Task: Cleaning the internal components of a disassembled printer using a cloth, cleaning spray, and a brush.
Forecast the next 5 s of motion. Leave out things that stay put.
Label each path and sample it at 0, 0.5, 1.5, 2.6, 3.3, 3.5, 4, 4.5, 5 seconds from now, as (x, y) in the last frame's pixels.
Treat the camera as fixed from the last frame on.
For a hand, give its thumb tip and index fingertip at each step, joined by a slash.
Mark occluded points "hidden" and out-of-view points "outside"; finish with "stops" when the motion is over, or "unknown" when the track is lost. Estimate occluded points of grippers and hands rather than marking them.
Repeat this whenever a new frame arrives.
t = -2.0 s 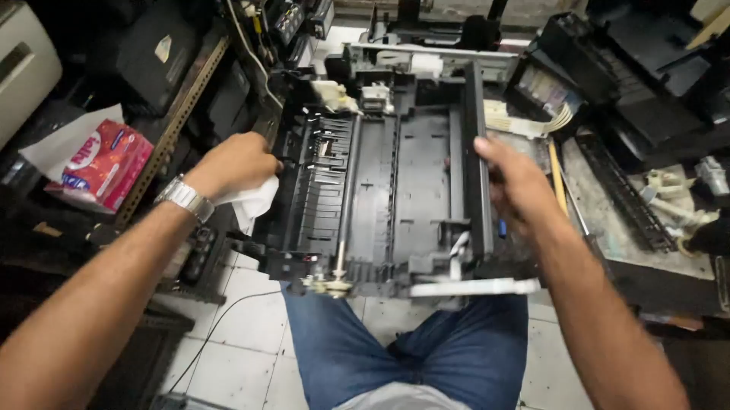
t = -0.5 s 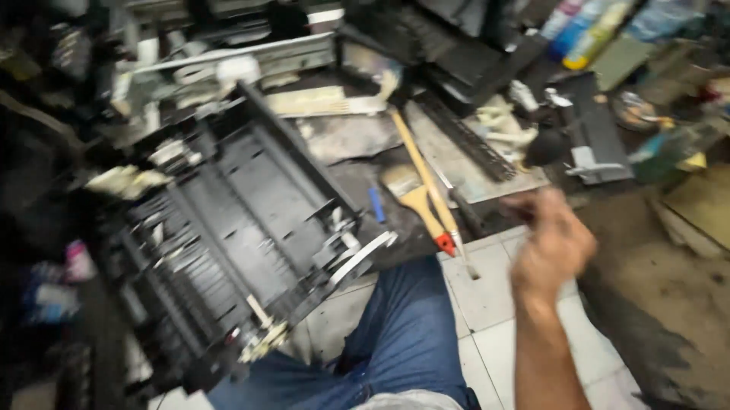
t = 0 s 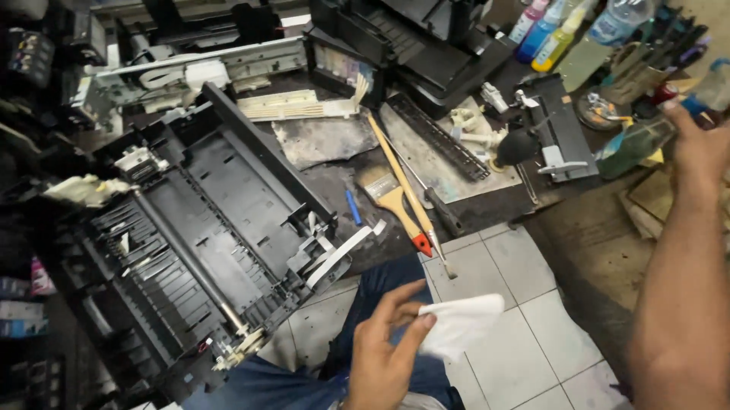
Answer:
white tissue: (462, 323) (447, 272) (438, 242) (468, 327) (348, 371) (343, 381) (318, 320) (286, 346) (275, 353)
green spray bottle with blue nozzle: (641, 143) (635, 235) (468, 327) hidden hidden hidden hidden hidden hidden
left hand: (427, 313)/(423, 282) (418, 255)/(417, 255) (407, 233)/(413, 233) (443, 301)/(445, 298) (323, 346)/(331, 340) (314, 355)/(322, 348) (238, 406)/(247, 397) (252, 378)/(229, 371) (248, 381)/(226, 370)
right hand: (669, 102)/(702, 101) (658, 214)/(649, 220) (460, 288)/(460, 278) unknown

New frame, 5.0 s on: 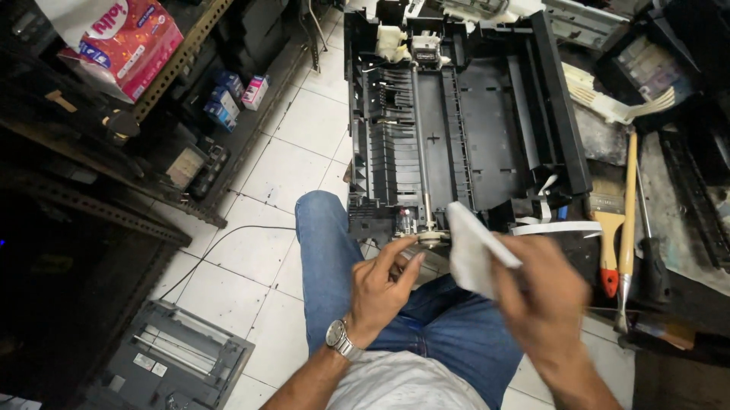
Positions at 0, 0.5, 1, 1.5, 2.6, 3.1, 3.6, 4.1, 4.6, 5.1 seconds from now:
white tissue: (474, 253) (434, 231) (437, 235) (442, 236) (441, 233) (431, 231) (450, 231) (492, 287) (487, 295) (366, 264)
left hand: (421, 258)/(414, 237) (427, 260)/(412, 248) (421, 248)/(426, 242) (420, 244)/(425, 242) (418, 240)/(419, 237) (417, 242)/(419, 240) (417, 243)/(420, 239) (430, 266)/(432, 249) (489, 301)/(479, 248) (368, 276)/(365, 255)
right hand: (497, 258)/(496, 242) (450, 256)/(443, 229) (439, 250)/(430, 238) (453, 251)/(442, 239) (449, 252)/(444, 234) (436, 253)/(428, 234) (453, 253)/(452, 235) (505, 273)/(497, 257) (497, 288)/(476, 261) (467, 272)/(470, 268)

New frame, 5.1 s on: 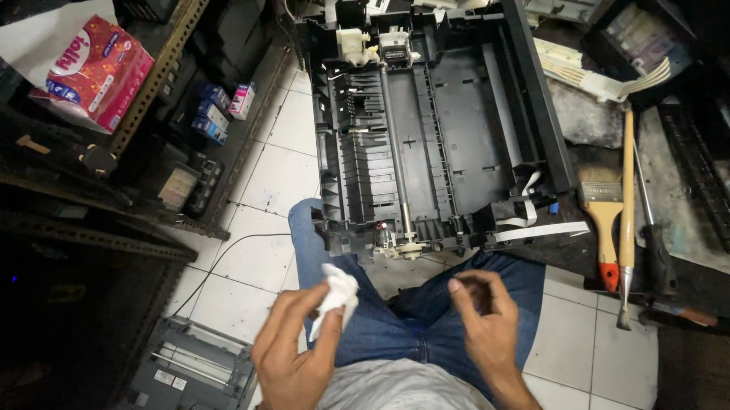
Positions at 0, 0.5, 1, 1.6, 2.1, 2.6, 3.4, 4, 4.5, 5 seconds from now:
white tissue: (336, 296) (393, 252) (407, 262) (406, 251) (409, 256) (416, 257) stops
left hand: (340, 308)/(333, 287) (390, 265)/(395, 239) (407, 272)/(415, 254) (414, 261)/(415, 253) stops
right hand: (454, 285)/(458, 280) (460, 270)/(471, 263) (464, 251)/(465, 240) (433, 247)/(430, 243) (419, 245)/(423, 241) (425, 244)/(423, 241) (419, 245)/(426, 242) (419, 245)/(425, 240) (426, 246)/(428, 242) (419, 246)/(424, 244)

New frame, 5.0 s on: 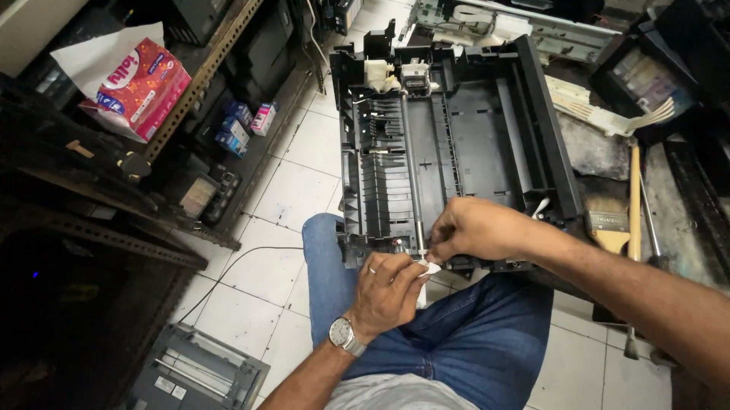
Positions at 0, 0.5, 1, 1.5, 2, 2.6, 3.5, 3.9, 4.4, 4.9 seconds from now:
right hand: (430, 260)/(435, 259) (432, 260)/(447, 259) (425, 259)/(452, 259) (434, 260)/(449, 260) (434, 258)/(447, 259) (435, 261)/(447, 259) (428, 263)/(450, 257) (436, 232)/(443, 235) (411, 162)/(419, 168) (610, 60)/(614, 102)

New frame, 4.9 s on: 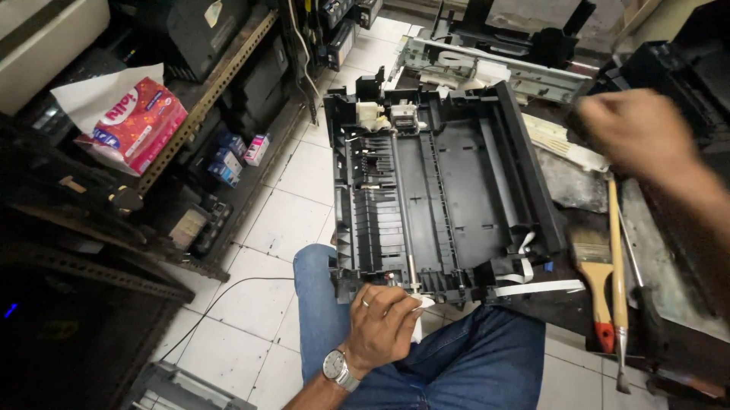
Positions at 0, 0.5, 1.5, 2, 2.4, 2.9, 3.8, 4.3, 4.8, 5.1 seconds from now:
right hand: (578, 108)/(583, 145) (577, 163)/(598, 161) (416, 296)/(446, 289) (425, 294)/(445, 288) (422, 294)/(444, 289) (422, 295)/(446, 288) (416, 295)/(440, 289) (429, 257)/(427, 255) (429, 219)/(428, 220) (528, 121)/(533, 126)

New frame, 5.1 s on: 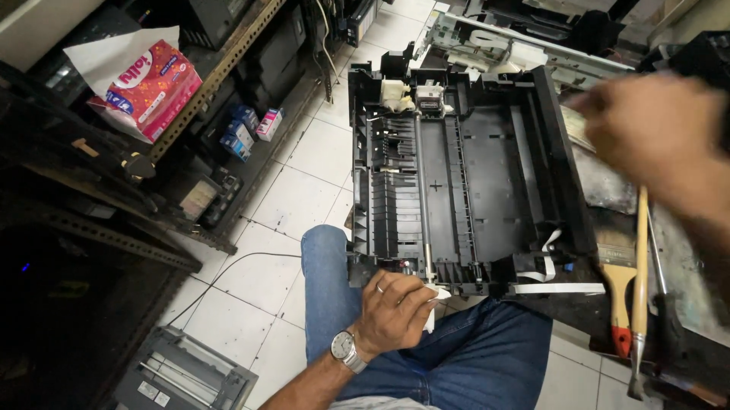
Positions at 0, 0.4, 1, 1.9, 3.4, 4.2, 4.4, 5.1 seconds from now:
right hand: (570, 112)/(573, 117) (593, 170)/(608, 117) (438, 284)/(459, 281) (433, 286)/(463, 282) (428, 285)/(466, 282) (442, 289)/(459, 280) (430, 289)/(458, 281) (443, 291)/(467, 278)

